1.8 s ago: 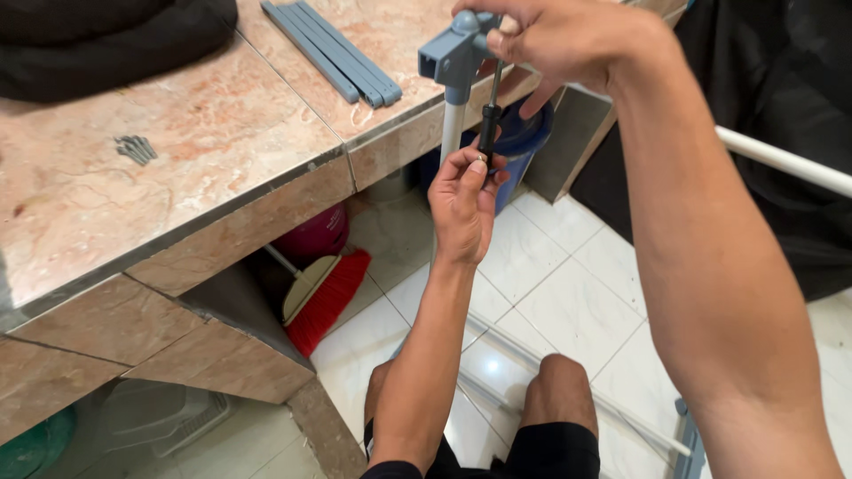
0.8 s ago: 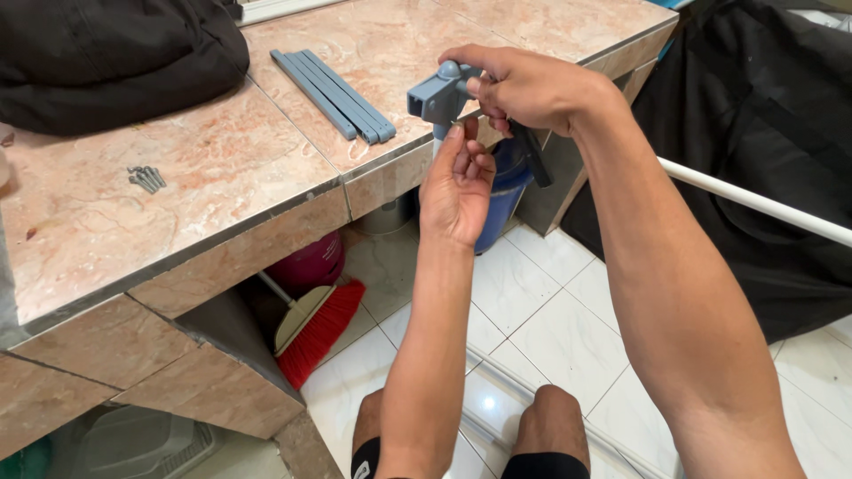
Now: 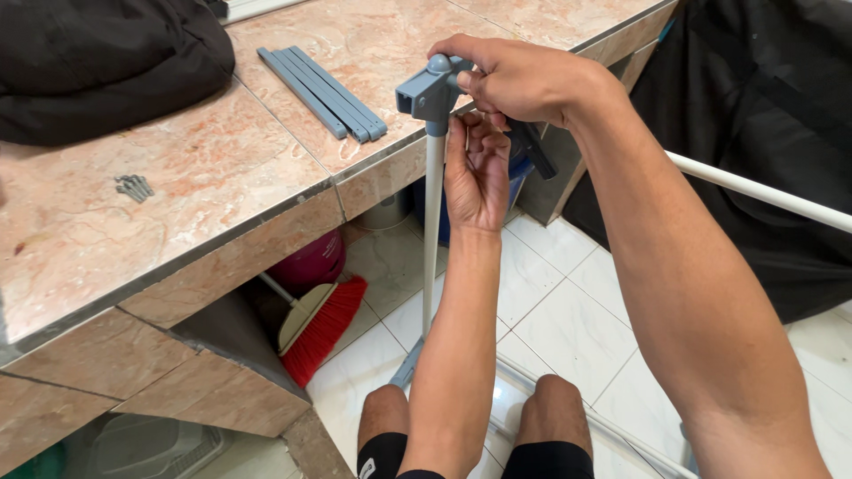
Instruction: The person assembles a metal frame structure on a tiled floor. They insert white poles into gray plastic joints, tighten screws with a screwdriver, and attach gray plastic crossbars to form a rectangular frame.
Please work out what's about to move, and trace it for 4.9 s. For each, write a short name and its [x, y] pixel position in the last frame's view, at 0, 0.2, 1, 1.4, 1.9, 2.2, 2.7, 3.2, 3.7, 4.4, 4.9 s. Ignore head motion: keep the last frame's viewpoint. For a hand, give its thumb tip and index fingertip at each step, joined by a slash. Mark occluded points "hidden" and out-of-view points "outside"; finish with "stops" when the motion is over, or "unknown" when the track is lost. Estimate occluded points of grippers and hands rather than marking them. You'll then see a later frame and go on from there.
left hand: [450, 121]/[463, 110] [456, 119]/[473, 105] [455, 109]/[465, 94] [463, 111]/[465, 101] [459, 107]/[467, 96] [462, 104]/[474, 94] [454, 107]/[473, 93] [450, 106]/[469, 95] [449, 109]/[465, 95] [457, 100]/[467, 85] [456, 95]/[464, 87]

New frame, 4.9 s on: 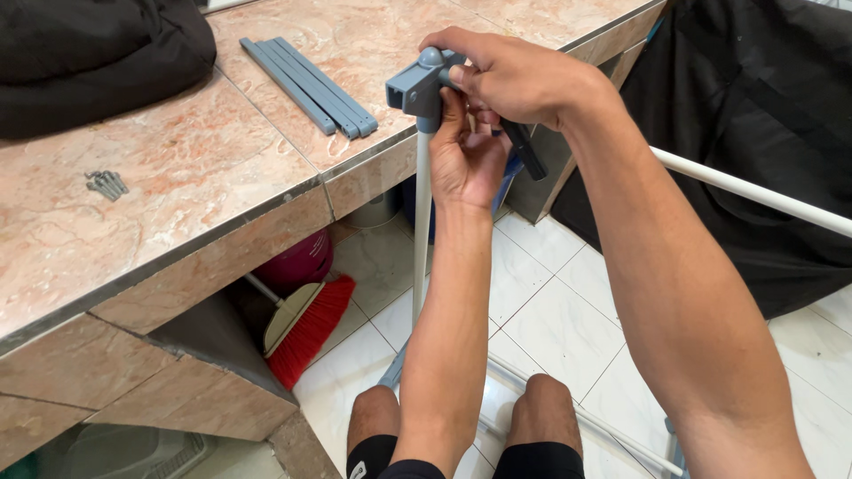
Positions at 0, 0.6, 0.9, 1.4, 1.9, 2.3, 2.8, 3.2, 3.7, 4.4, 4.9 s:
black-handled screwdriver: [522, 146] [486, 143] [446, 146] [444, 150] [437, 150] [447, 148] [438, 152] [439, 151] [437, 150] [442, 144] [443, 143]
white pole rack frame with gray joints: [703, 173] [700, 169] [686, 171] [685, 167] [685, 166] [684, 165] [686, 168] [688, 173] [684, 168] [683, 167] [691, 173]
left hand: [445, 93]/[452, 85] [499, 152]/[500, 128] [455, 170]/[451, 149] [453, 167]/[447, 149] [448, 164]/[429, 145] [457, 165]/[446, 154] [432, 162]/[433, 162] [450, 153]/[434, 165] [452, 149]/[427, 158] [448, 148]/[437, 140] [456, 141]/[434, 116]
right hand: [452, 69]/[423, 44] [454, 66]/[429, 39] [445, 72]/[458, 55] [443, 72]/[452, 88] [444, 72]/[454, 87] [445, 72]/[452, 88] [440, 75]/[450, 95] [450, 61]/[449, 84] stops

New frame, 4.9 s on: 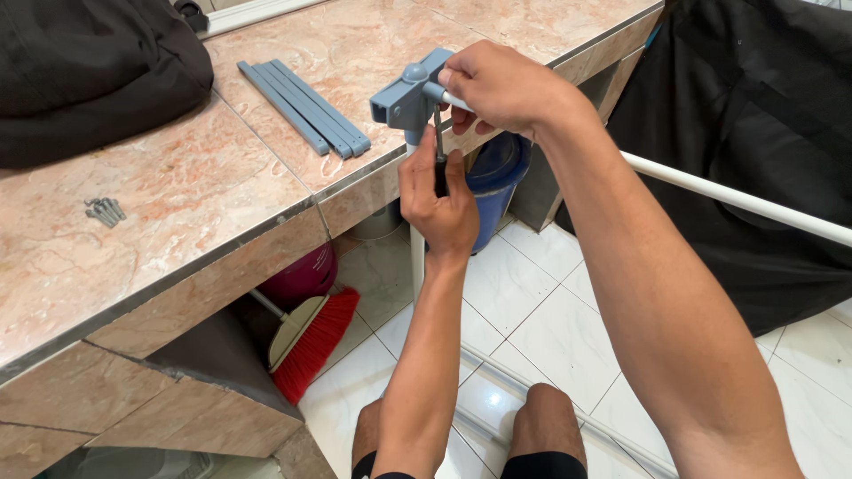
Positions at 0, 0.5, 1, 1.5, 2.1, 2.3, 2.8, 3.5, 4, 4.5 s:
black-handled screwdriver: [441, 156] [439, 156] [432, 157] [363, 181] [417, 167] [432, 156] [430, 150] [427, 158] [432, 157] [422, 159]
left hand: [454, 153]/[431, 129] [456, 164]/[433, 141] [455, 159]/[430, 142] [396, 167]/[388, 166] [447, 175]/[432, 152] [453, 169]/[455, 154] [447, 160]/[451, 152] [453, 164]/[429, 144] [448, 166]/[435, 142] [444, 167]/[420, 145]
right hand: [443, 74]/[442, 97] [444, 74]/[447, 102] [438, 71]/[450, 104] [435, 69]/[447, 108] [443, 64]/[446, 65] [442, 61]/[443, 62] [442, 61]/[439, 66] [438, 78]/[446, 102] [437, 70]/[446, 98] [437, 75]/[449, 106]

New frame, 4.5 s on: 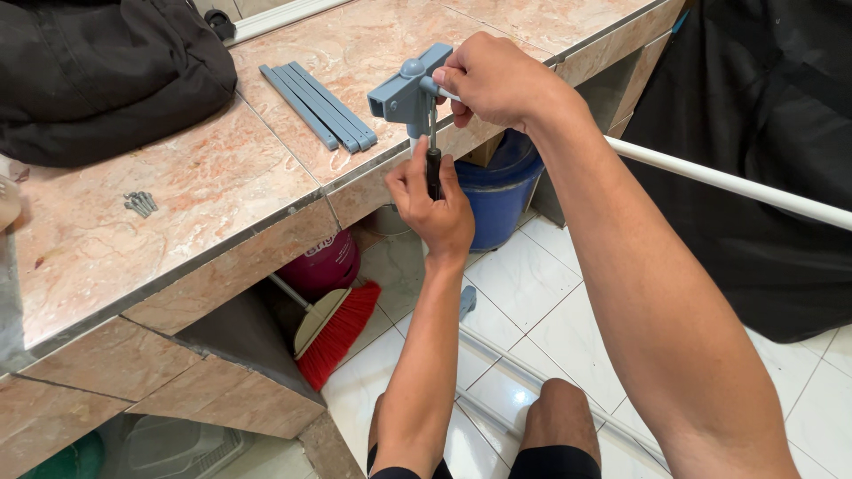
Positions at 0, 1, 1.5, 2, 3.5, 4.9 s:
black-handled screwdriver: [433, 152] [219, 143] [230, 153] [253, 150] stops
white pole rack frame with gray joints: [682, 168] [569, 100] [569, 100] [569, 100] [717, 308] [610, 135]
left hand: [447, 159]/[423, 138] [237, 153]/[224, 143] [240, 154]/[224, 155] [200, 151]/[204, 164] [608, 225]/[581, 183] [671, 89]/[628, 82]
right hand: [437, 71]/[451, 100] [261, 163]/[235, 139] [251, 165]/[238, 148] [265, 168]/[257, 146] [787, 288]/[796, 286] [664, 84]/[655, 91]

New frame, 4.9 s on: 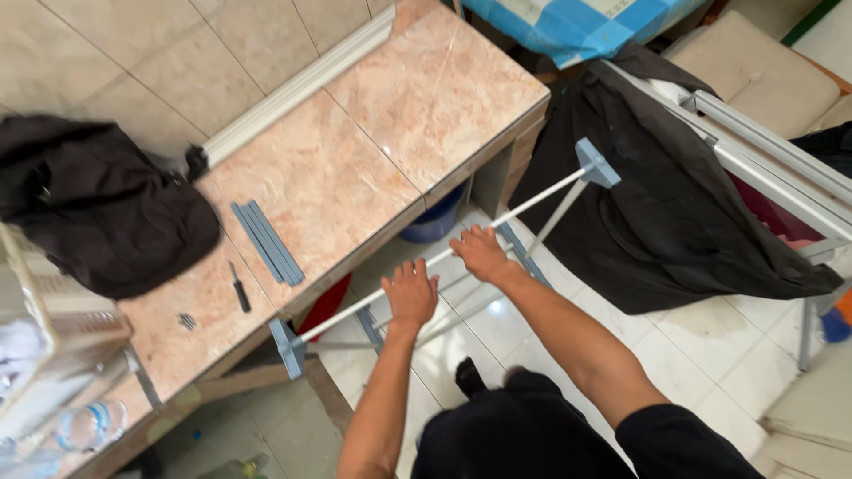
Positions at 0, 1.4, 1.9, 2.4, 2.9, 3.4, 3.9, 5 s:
white pole rack frame with gray joints: [449, 253] [486, 302] [466, 319] [467, 347] [470, 353] [490, 320] [495, 300] [448, 245]
left hand: [438, 280]/[424, 267] [367, 472]/[364, 436] outside/[305, 459] [314, 454]/[279, 423] [295, 420]/[270, 386] [315, 358]/[293, 328] [325, 313]/[306, 284] [299, 324]/[279, 312]
right hand: [454, 255]/[455, 251] [485, 309]/[479, 289] [427, 413]/[418, 356] [412, 426]/[409, 370] [408, 384]/[418, 378] [428, 339]/[436, 333] [431, 308]/[438, 298] [402, 273]/[407, 261]

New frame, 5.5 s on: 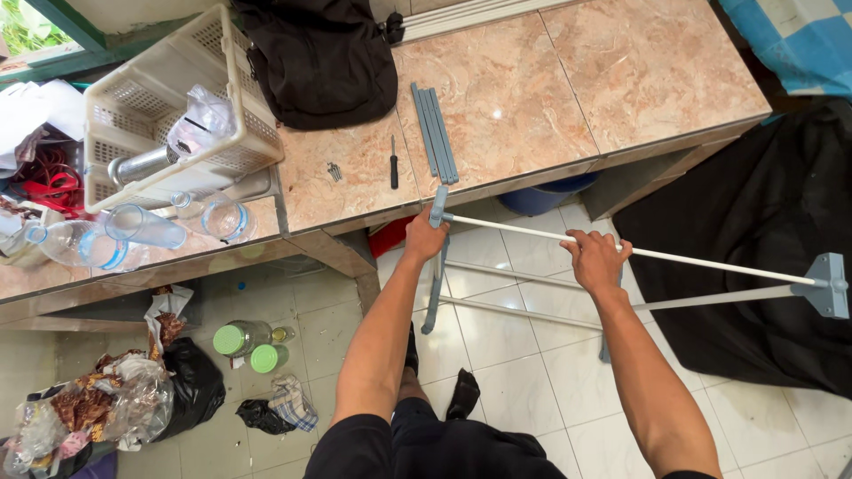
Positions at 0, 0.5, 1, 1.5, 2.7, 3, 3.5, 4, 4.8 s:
white pole rack frame with gray joints: [626, 250] [622, 250] [615, 249] [605, 256] stops
small metal screw: hidden hidden hidden hidden [341, 168] [347, 163] [362, 171] [357, 178] hidden
gray plastic crossbar: [423, 129] [423, 129] [423, 129] [423, 129] [423, 129] [423, 129] [423, 129] [423, 129] [422, 159]
left hand: [445, 225]/[437, 204] [443, 230]/[429, 192] [422, 236]/[407, 216] [330, 213]/[329, 208] [333, 176]/[315, 161] [327, 170]/[304, 159] [357, 166]/[359, 163] [358, 179]/[357, 180] [381, 182]/[384, 180]
right hand: [564, 242]/[569, 236] [557, 246]/[567, 233] [516, 229]/[526, 215] [360, 207]/[363, 204] [346, 170]/[348, 171] [352, 164]/[354, 165] [370, 170]/[371, 172] [419, 171]/[422, 164] [434, 177]/[424, 172]

